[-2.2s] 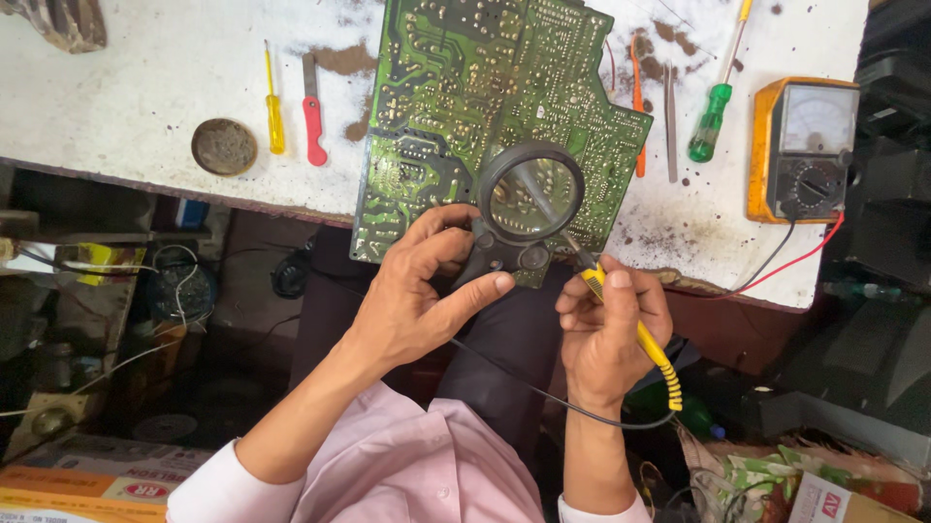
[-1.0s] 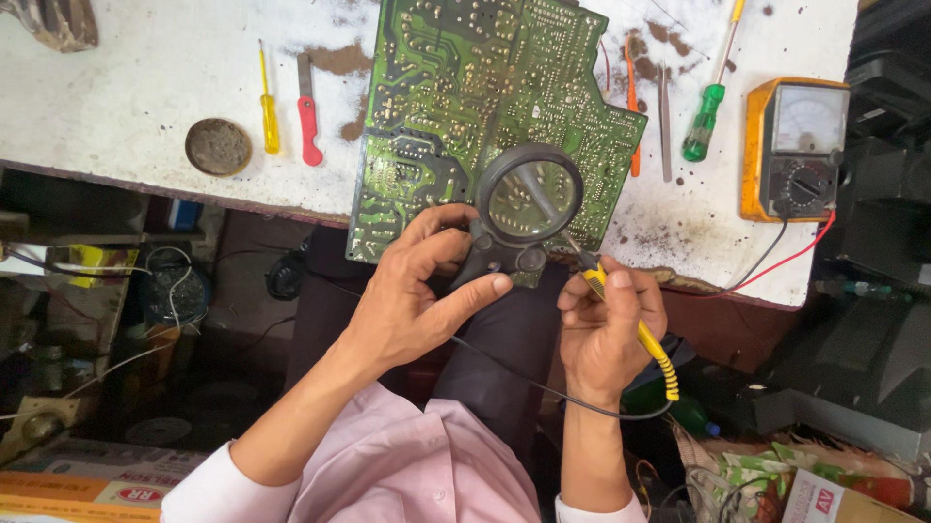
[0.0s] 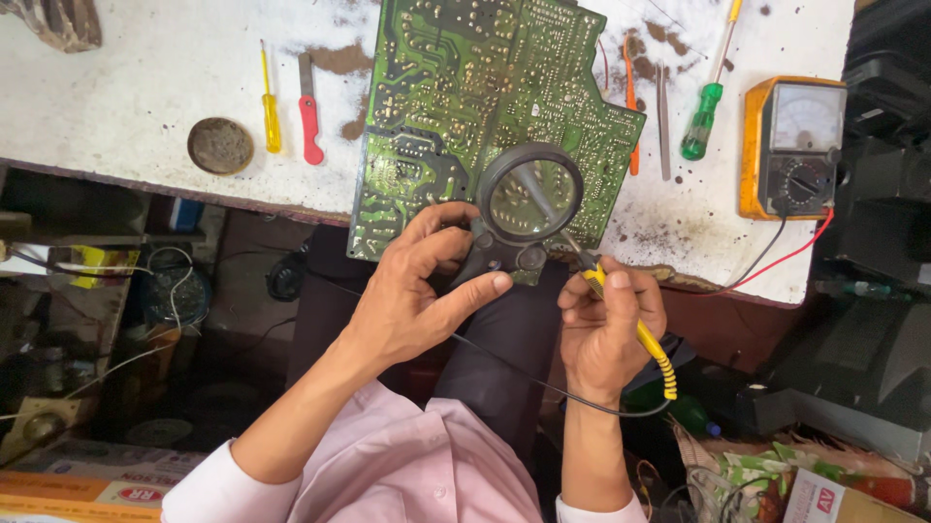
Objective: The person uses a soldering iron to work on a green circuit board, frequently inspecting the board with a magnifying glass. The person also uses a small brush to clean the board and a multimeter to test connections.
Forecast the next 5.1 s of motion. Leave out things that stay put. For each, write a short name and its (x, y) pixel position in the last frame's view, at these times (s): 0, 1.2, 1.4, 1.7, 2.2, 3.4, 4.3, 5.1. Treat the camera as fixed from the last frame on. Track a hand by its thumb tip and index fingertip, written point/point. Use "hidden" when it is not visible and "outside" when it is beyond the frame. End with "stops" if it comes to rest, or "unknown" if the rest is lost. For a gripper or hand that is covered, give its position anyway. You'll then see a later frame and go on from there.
black magnifying glass: (511, 225) (510, 226) (510, 226) (510, 225) (511, 225) (510, 225) (436, 237) (270, 212)
yellow soldering iron: (596, 278) (594, 277) (593, 277) (593, 277) (595, 274) (595, 273) (657, 284) (627, 273)
left hand: (502, 282)/(465, 271) (501, 282)/(466, 268) (502, 282)/(465, 270) (500, 282)/(466, 270) (501, 280)/(469, 267) (500, 282)/(467, 269) (439, 298)/(425, 276) (289, 252)/(308, 236)
right hand: (623, 276)/(608, 268) (623, 273)/(606, 265) (620, 276)/(603, 266) (621, 275)/(604, 265) (621, 272)/(605, 261) (621, 270)/(604, 260) (683, 292)/(671, 278) (649, 279)/(641, 263)

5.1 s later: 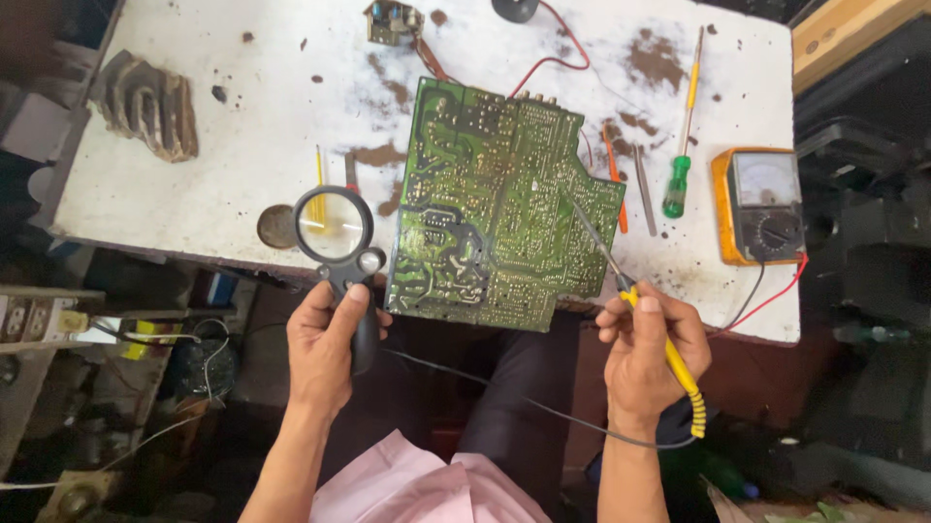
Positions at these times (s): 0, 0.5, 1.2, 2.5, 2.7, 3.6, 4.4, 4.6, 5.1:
black magnifying glass: (343, 261) (328, 248) (324, 247) (325, 249) (326, 248) (328, 251) (526, 277) stops
yellow soldering iron: (633, 298) (571, 283) (552, 279) (553, 280) (555, 281) (569, 290) (633, 333) (620, 320) (608, 310)
left hand: (357, 292)/(371, 280) (342, 279)/(357, 270) (338, 278)/(351, 269) (340, 277)/(354, 271) (341, 278)/(354, 270) (344, 283)/(355, 275) (526, 321)/(494, 305) (527, 320)/(497, 306) (526, 319)/(504, 304)
right hand: (652, 300)/(644, 289) (570, 276)/(569, 261) (548, 267)/(550, 253) (550, 269)/(551, 255) (554, 271)/(554, 257) (569, 283)/(570, 272) (656, 335)/(643, 326) (644, 320)/(628, 313) (630, 308)/(617, 300)

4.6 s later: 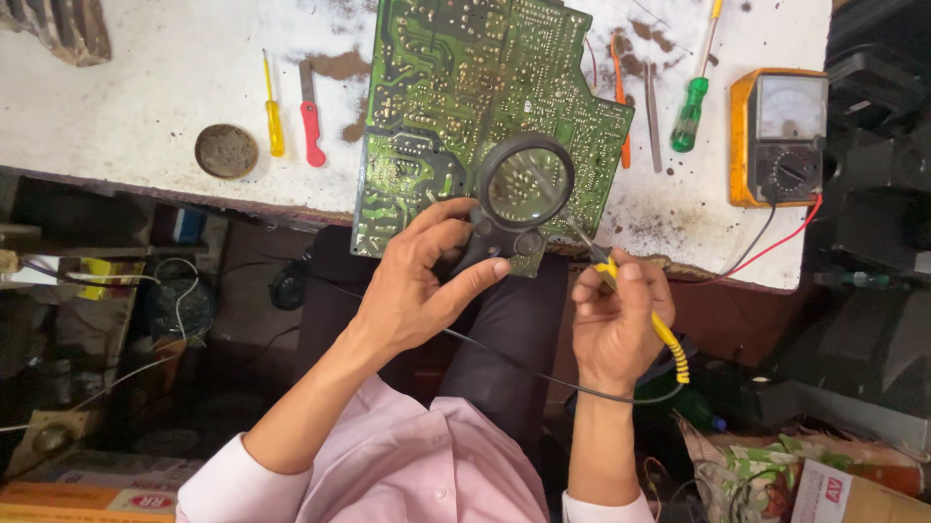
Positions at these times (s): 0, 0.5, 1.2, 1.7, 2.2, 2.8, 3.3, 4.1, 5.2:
black magnifying glass: (508, 215) (509, 214) (505, 210) (506, 210) (503, 209) (489, 226) (282, 217) (296, 223) outside
yellow soldering iron: (608, 269) (596, 256) (588, 255) (599, 256) (589, 255) (632, 273) (687, 306) (659, 341) (179, 245)
left hand: (502, 269)/(469, 251) (501, 268)/(477, 249) (498, 264)/(471, 249) (500, 265)/(474, 247) (494, 264)/(468, 249) (479, 280)/(457, 257) (308, 251)/(316, 245) (319, 256)/(332, 249) (20, 278)/(55, 284)
right hand: (635, 269)/(618, 260) (620, 255)/(606, 245) (617, 253)/(600, 243) (626, 254)/(610, 245) (613, 253)/(600, 245) (660, 277)/(647, 267) (705, 312)/(701, 300) (681, 350)/(672, 336) (165, 232)/(149, 215)

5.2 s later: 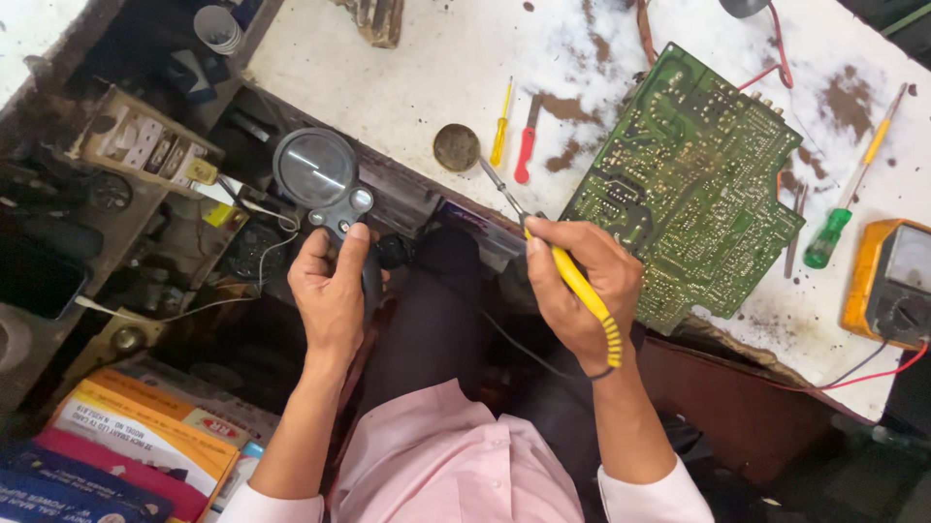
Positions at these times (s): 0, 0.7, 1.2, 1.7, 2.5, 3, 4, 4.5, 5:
black magnifying glass: (333, 208) (341, 203) (393, 205) (390, 205) (390, 210) (394, 213) (534, 242) (750, 290) (756, 292)
yellow soldering iron: (548, 253) (543, 236) (690, 277) (680, 273) (675, 278) (677, 280) (805, 380) (806, 368) (789, 351)
left hand: (357, 227)/(368, 239) (365, 231)/(370, 237) (416, 238)/(414, 244) (414, 237)/(408, 247) (413, 242)/(409, 253) (417, 246)/(413, 254) (548, 283)/(540, 274) (743, 335)/(701, 311) (746, 335)/(706, 315)
right hand: (539, 239)/(537, 223) (532, 234)/(535, 218) (689, 269)/(692, 256) (673, 265)/(678, 252) (672, 268)/(675, 255) (681, 273)/(677, 260) (841, 387)/(822, 371) (838, 375)/(818, 364) (819, 357)/(797, 345)

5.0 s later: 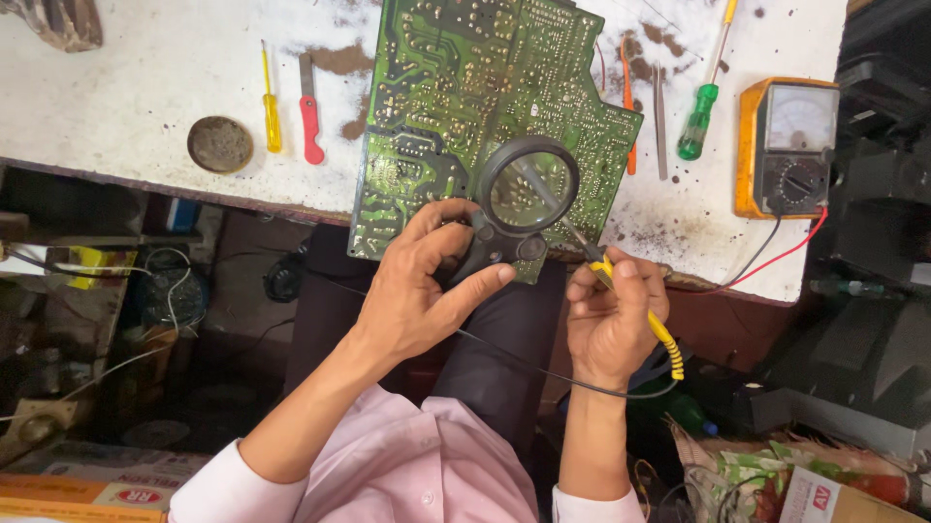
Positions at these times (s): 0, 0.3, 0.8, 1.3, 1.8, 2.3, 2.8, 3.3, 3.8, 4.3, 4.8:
black magnifying glass: (509, 219) (509, 217) (506, 217) (503, 217) (502, 217) (503, 216) (498, 217) (503, 223) (466, 238) (208, 226) (202, 223)
yellow soldering iron: (604, 267) (601, 263) (598, 262) (602, 265) (595, 262) (601, 263) (590, 267) (592, 272) (590, 265) (429, 246) (381, 244)
left hand: (504, 275)/(466, 262) (505, 273)/(467, 261) (500, 272)/(465, 259) (498, 273)/(464, 258) (497, 274)/(464, 257) (498, 273)/(464, 258) (493, 275)/(462, 259) (500, 280)/(464, 266) (457, 291)/(432, 267) (242, 265)/(250, 251) (234, 264)/(241, 247)
right hand: (631, 266)/(614, 258) (628, 262)/(611, 254) (625, 260)/(611, 253) (629, 264)/(613, 256) (623, 259)/(606, 251) (625, 260)/(610, 253) (616, 262)/(603, 253) (620, 268)/(605, 258) (615, 268)/(604, 255) (430, 236)/(424, 219) (375, 230)/(372, 213)

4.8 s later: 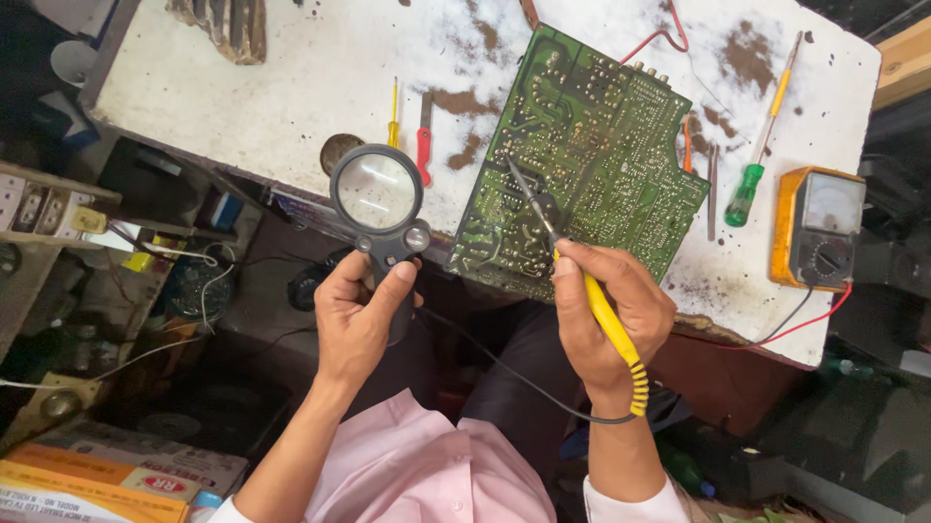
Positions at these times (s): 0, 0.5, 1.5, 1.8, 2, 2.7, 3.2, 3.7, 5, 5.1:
black magnifying glass: (386, 231) (384, 231) (607, 268) (628, 267) stops
yellow soldering iron: (572, 269) (571, 268) (700, 329) (694, 314) (692, 311) (687, 311) (697, 315) (688, 315) (680, 321) (682, 321)
left hand: (407, 269)/(409, 256) (406, 269)/(408, 255) (601, 315)/(567, 293) (620, 314)/(589, 293) stops
right hand: (567, 257)/(569, 243) (570, 255)/(570, 242) (731, 331)/(714, 321) (722, 316)/(704, 308) (718, 313)/(703, 305) (713, 310)/(698, 303) (724, 316)/(708, 309) (715, 315)/(698, 310) (695, 326)/(690, 314) (698, 325)/(692, 314)

